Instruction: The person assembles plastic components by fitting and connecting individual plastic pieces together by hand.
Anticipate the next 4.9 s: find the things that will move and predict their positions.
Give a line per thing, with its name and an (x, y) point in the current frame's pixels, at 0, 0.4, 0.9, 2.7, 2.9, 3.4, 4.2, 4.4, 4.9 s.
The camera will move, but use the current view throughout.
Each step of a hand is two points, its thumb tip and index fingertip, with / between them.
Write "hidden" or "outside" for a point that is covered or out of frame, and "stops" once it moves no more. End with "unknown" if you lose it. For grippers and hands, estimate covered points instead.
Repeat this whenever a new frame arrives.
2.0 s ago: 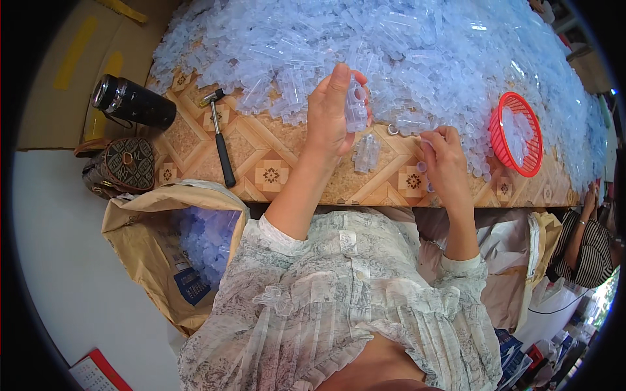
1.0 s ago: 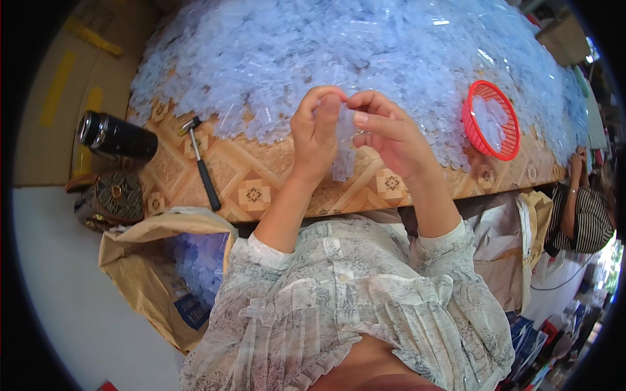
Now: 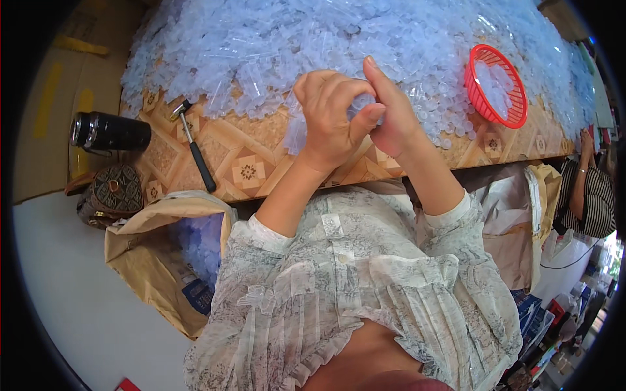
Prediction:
clear plastic tube assembly: (363, 108) (387, 125) (364, 109) (318, 121) (294, 134) (176, 266) hidden hidden hidden
clear plastic tube assembly: (295, 136) (295, 136) (295, 136) (295, 160) (281, 182) (181, 278) hidden hidden hidden
clear plastic tube piece: hidden hidden hidden hidden hidden hidden hidden (262, 76) (311, 78)
left hand: (388, 108)/(370, 93) (404, 128)/(385, 115) (364, 88)/(363, 87) (311, 135)/(301, 127) (286, 150)/(284, 133) (185, 265)/(164, 260) (253, 74)/(236, 70) (254, 64)/(261, 62) (303, 63)/(315, 63)
right hand: (376, 61)/(355, 81) (375, 83)/(357, 95) (376, 64)/(346, 85) (324, 125)/(323, 110) (306, 123)/(296, 117) (257, 212)/(244, 197) (339, 133)/(339, 109) (380, 144)/(387, 115) (398, 134)/(411, 94)

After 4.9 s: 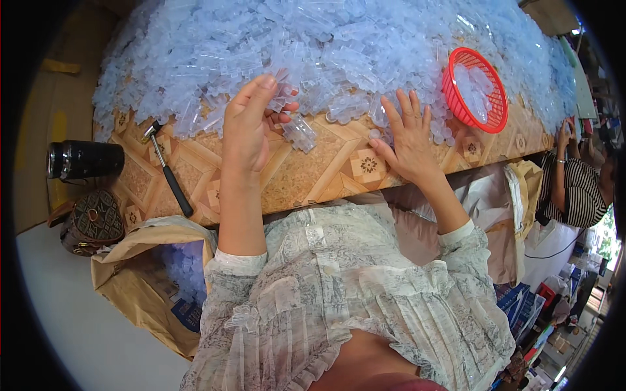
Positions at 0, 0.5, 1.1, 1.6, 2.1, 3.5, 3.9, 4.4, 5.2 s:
clear plastic tube piece: (280, 93) (322, 95) (310, 98) (312, 113) (305, 113) (290, 99) (278, 93) (256, 94) (270, 104)
clear plastic tube piece: hidden hidden hidden (329, 101) (323, 117) hidden hidden hidden hidden
left hand: (271, 78)/(284, 76) (310, 81)/(321, 76) (297, 91)/(305, 75) (299, 102)/(314, 91) (317, 127)/(310, 83) (276, 89)/(283, 72) (257, 83)/(273, 72) (232, 84)/(250, 73) (242, 95)/(264, 83)
right hand: (373, 142)/(386, 100) (370, 117)/(383, 81) (360, 111)/(358, 98) (333, 109)/(324, 106) (328, 124)/(311, 125) (386, 51)/(398, 35) (378, 31)/(375, 19) (372, 78)/(363, 69) (354, 103)/(360, 92)

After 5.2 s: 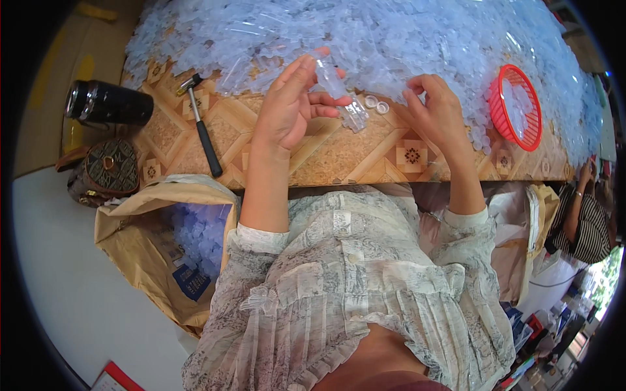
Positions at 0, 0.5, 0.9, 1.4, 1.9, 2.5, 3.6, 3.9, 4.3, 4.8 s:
clear plastic tube piece: (330, 76) (340, 80) (336, 75) (341, 77) (346, 79) (370, 94) (385, 89) (382, 82) (354, 75) (334, 68)
clear plastic tube piece: hidden (410, 80) (436, 95) hidden hidden hidden hidden hidden hidden hidden
small round clear plastic cap: (382, 108) (382, 108) (382, 108) (384, 107) (403, 108) hidden hidden hidden hidden hidden
clear plastic tube piece: hidden hidden hidden hidden hidden hidden (403, 83) (399, 82) (435, 103) (398, 110)
left hand: (306, 60)/(325, 54) (319, 61)/(337, 56) (321, 62)/(334, 55) (330, 63)/(339, 56) (335, 64)/(346, 58) (365, 77)/(372, 69) (385, 86)/(388, 66) (385, 87)/(386, 60) (341, 62)/(349, 49) (315, 55)/(326, 47)
right hand: (408, 94)/(414, 85) (420, 80)/(411, 77) (435, 89)/(437, 76) (380, 114)/(386, 101) (414, 101)/(407, 95) (417, 107)/(433, 82) (400, 101)/(404, 78) (391, 102)/(405, 72) (415, 100)/(422, 80) (412, 80)/(410, 63)

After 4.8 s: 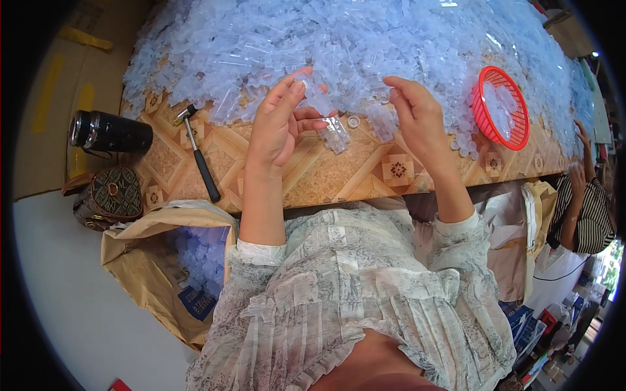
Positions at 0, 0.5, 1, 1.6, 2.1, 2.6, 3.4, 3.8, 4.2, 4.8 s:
clear plastic tube piece: (316, 95) (313, 104) (316, 103) (341, 114) (323, 90) (300, 93) (295, 94) (287, 92) (303, 90) (327, 90)
clear plastic tube piece: hidden hidden (366, 97) (355, 112) (355, 84) hidden hidden hidden hidden hidden
clear plastic tube piece: hidden hidden hidden hidden hidden hidden hidden hidden (343, 15) (419, 47)
left hand: (296, 84)/(307, 74) (290, 90)/(303, 78) (296, 90)/(307, 78) (328, 97)/(340, 87) (314, 84)/(315, 71) (282, 81)/(289, 71) (280, 85)/(287, 73) (271, 85)/(279, 72) (285, 81)/(295, 69) (312, 80)/(320, 68)
right hand: (391, 97)/(388, 81) (371, 97)/(358, 76) (382, 101)/(380, 86) (359, 109)/(348, 87) (349, 104)/(360, 74) (330, 38)/(331, 28) (350, 7)/(348, 7) (277, 39)/(279, 19) (337, 21)/(345, 18) (424, 38)/(415, 42)

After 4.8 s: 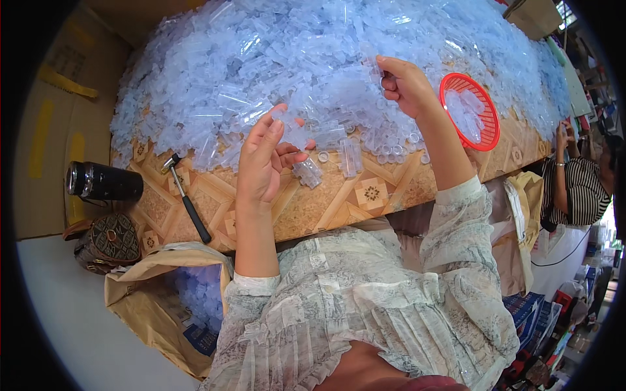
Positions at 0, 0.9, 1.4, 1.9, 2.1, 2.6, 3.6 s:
clear plastic tube piece: (292, 129) (291, 133) (282, 141) (268, 153) (267, 150) (266, 146) (277, 144)
clear plastic tube piece: (376, 70) (323, 115) hidden hidden hidden hidden hidden
clear plastic tube piece: hidden hidden hidden hidden (247, 91) (271, 139) (285, 131)
left hand: (276, 122)/(284, 108) (271, 126)/(286, 111) (265, 134)/(276, 118) (257, 144)/(263, 132) (254, 144)/(261, 131) (238, 137)/(266, 127) (262, 138)/(271, 119)
right hand: (378, 60)/(371, 65) (331, 114)/(318, 97) (352, 50)/(352, 36) (238, 110)/(238, 78) (246, 102)/(252, 73) (289, 126)/(257, 126) (283, 142)/(290, 119)

